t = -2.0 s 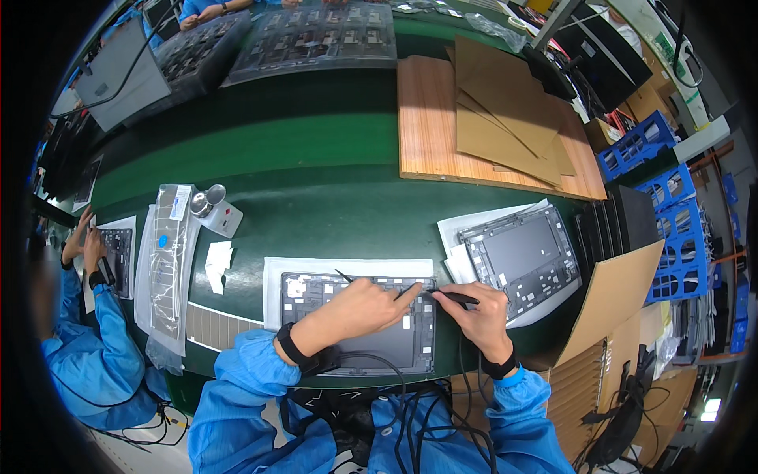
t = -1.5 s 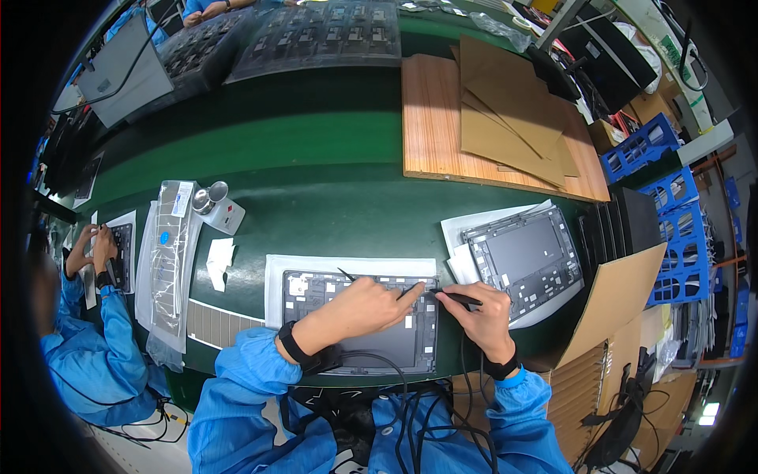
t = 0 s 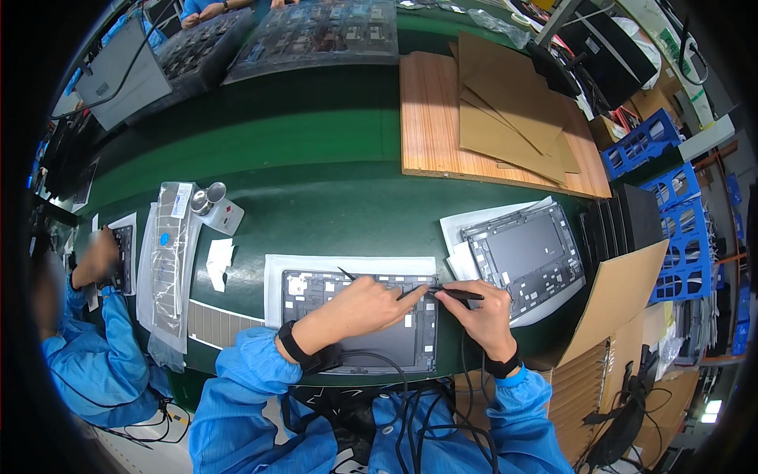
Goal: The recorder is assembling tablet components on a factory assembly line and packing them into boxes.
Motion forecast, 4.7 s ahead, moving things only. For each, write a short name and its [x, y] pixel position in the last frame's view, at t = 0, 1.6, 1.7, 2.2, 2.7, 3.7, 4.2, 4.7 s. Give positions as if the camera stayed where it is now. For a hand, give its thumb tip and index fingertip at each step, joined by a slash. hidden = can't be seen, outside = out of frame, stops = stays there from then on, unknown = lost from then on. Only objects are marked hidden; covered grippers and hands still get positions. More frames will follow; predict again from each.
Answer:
black tweezers: [459, 293] hidden hidden [496, 308] [490, 331] [511, 343] [510, 336] [485, 305]
thin black pointed stick: [362, 281] [360, 281] [361, 282] [359, 282] [359, 283] hidden hidden [318, 346]
left hand: [408, 310]/[422, 286] [406, 309]/[424, 284] [406, 310]/[424, 286] [403, 309]/[423, 288] [405, 309]/[431, 287] [388, 315]/[407, 287] [284, 356]/[275, 333] [362, 363]/[380, 339]

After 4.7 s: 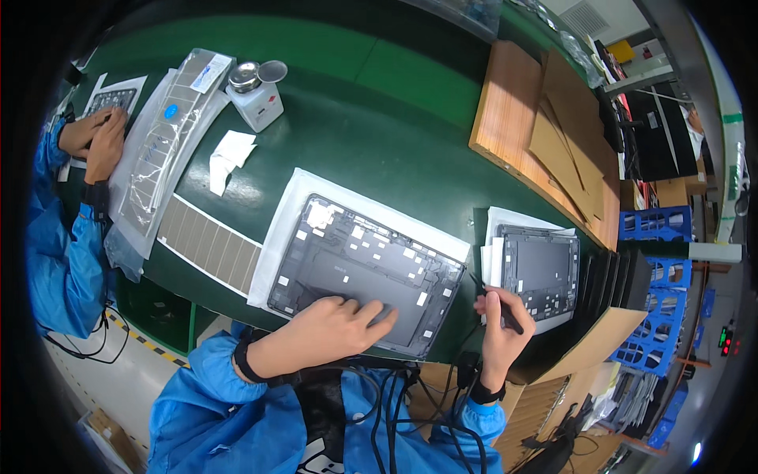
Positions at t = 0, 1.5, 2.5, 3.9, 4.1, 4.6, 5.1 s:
black tweezers: [500, 306] [483, 305] [376, 399] [304, 317] [311, 309] [391, 341] [508, 300]
thin black pointed stick: [313, 294] [319, 289] hidden [213, 287] [207, 286] [280, 277] [371, 263]
small gray adhesive strip: hidden hidden hidden [280, 272] [280, 272] [340, 315] [468, 280]
left hand: [357, 326]/[386, 306] [364, 321]/[404, 301] [285, 359]/[290, 349] [255, 300]/[264, 284] [252, 301]/[272, 278] [246, 301]/[266, 278] [416, 304]/[443, 285]
right hand: [480, 294]/[487, 290] [471, 292]/[480, 294] [340, 381]/[350, 376] [289, 313]/[291, 302] [296, 306]/[300, 298] [371, 324]/[376, 320] [497, 293]/[502, 291]

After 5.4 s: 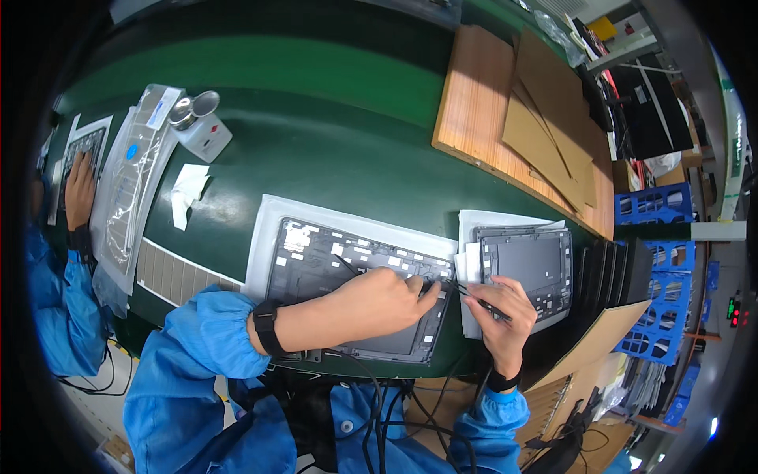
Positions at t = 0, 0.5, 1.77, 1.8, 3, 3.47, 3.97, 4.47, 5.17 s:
gray tablet housing with white liner sheet: [359, 288] [359, 288] [359, 288] [359, 288] [359, 294] [358, 281] [397, 209] [329, 32] [242, 29]
black tweezers: [484, 303] [480, 301] [478, 298] [479, 297] [448, 329] [458, 293] [511, 237] [506, 275] [500, 316]
left hand: [400, 304]/[431, 284] [400, 297]/[426, 276] [403, 294]/[429, 274] [403, 295]/[429, 274] [266, 295]/[252, 247] [276, 290]/[263, 249] [284, 293]/[265, 251] [280, 295]/[262, 258] [289, 325]/[305, 302]
right hand: [468, 296]/[476, 289] [460, 297]/[470, 287] [460, 296]/[469, 285] [460, 296]/[469, 285] [429, 327]/[455, 311] [441, 300]/[442, 297] [487, 227]/[482, 224] [378, 40]/[377, 43] [496, 338]/[491, 332]

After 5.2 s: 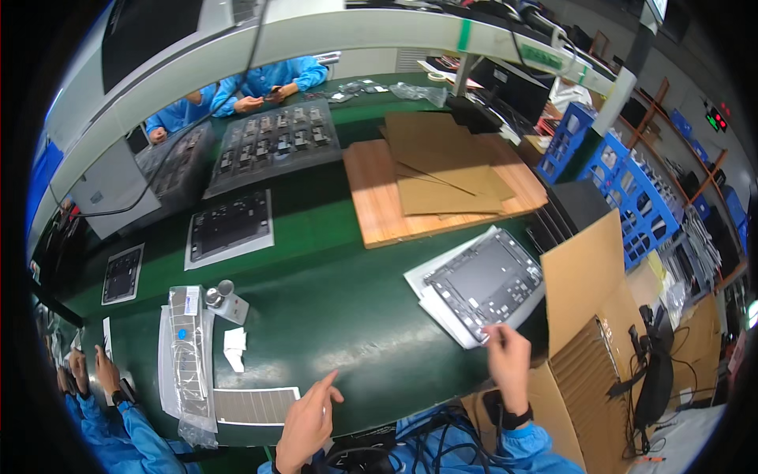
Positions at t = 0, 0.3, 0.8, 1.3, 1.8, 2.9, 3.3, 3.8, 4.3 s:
gray tablet housing with white liner sheet: [487, 282] [487, 282] [487, 282] [488, 291] [476, 296] [394, 317] [330, 365] [344, 357] [344, 357]
black tweezers: [490, 321] [499, 333] [518, 323] [537, 312] [532, 308] hidden hidden hidden hidden
small crumpled white wipe: hidden hidden hidden hidden hidden [322, 368] [319, 415] [336, 438] [338, 406]
left hand: [329, 397]/[331, 376] [329, 437]/[330, 431] outside outside [376, 388]/[386, 371] [308, 348]/[345, 343] [307, 393]/[312, 396] [327, 421]/[335, 406] [280, 409]/[306, 364]
right hand: [482, 335]/[478, 334] [493, 325]/[496, 330] [508, 302]/[510, 310] [524, 310]/[535, 309] [515, 307]/[511, 304] [457, 302]/[450, 297] [386, 314]/[390, 318] [481, 308]/[472, 300] [344, 417]/[330, 399]

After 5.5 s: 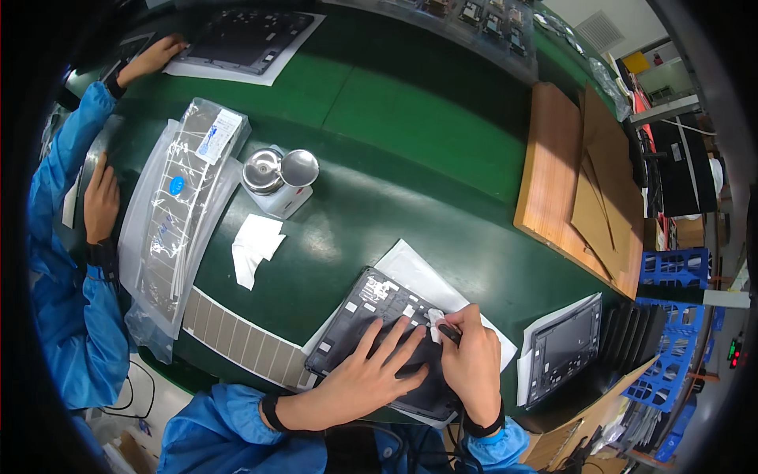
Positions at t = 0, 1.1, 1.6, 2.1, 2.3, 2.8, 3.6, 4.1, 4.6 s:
gray tablet housing with white liner sheet: [391, 344] [401, 344] [408, 342] [413, 338] stops
black tweezers: [450, 333] [464, 335] [508, 396] [404, 464] [394, 447] [371, 403] [349, 408] [358, 402] [353, 407]
thin black pointed stick: hidden hidden hidden hidden hidden [226, 337] [239, 328] stops
small crumpled white wipe: [436, 324] [451, 323] [499, 383] [369, 458] [269, 442] hidden hidden hidden hidden
left hand: [399, 386]/[421, 365] [407, 384]/[426, 364] [388, 404]/[408, 385] outside/[417, 421] [288, 443]/[307, 433] [309, 375]/[301, 334] [317, 365]/[308, 326] [318, 367]/[308, 328] [319, 374]/[307, 329]
right hand: [446, 331]/[455, 325] [462, 336]/[465, 324] [502, 393]/[510, 389] [381, 447]/[392, 440] [412, 467]/[396, 426] [349, 401]/[358, 392] [331, 397]/[336, 394] [337, 394]/[342, 390] [332, 398]/[338, 394]

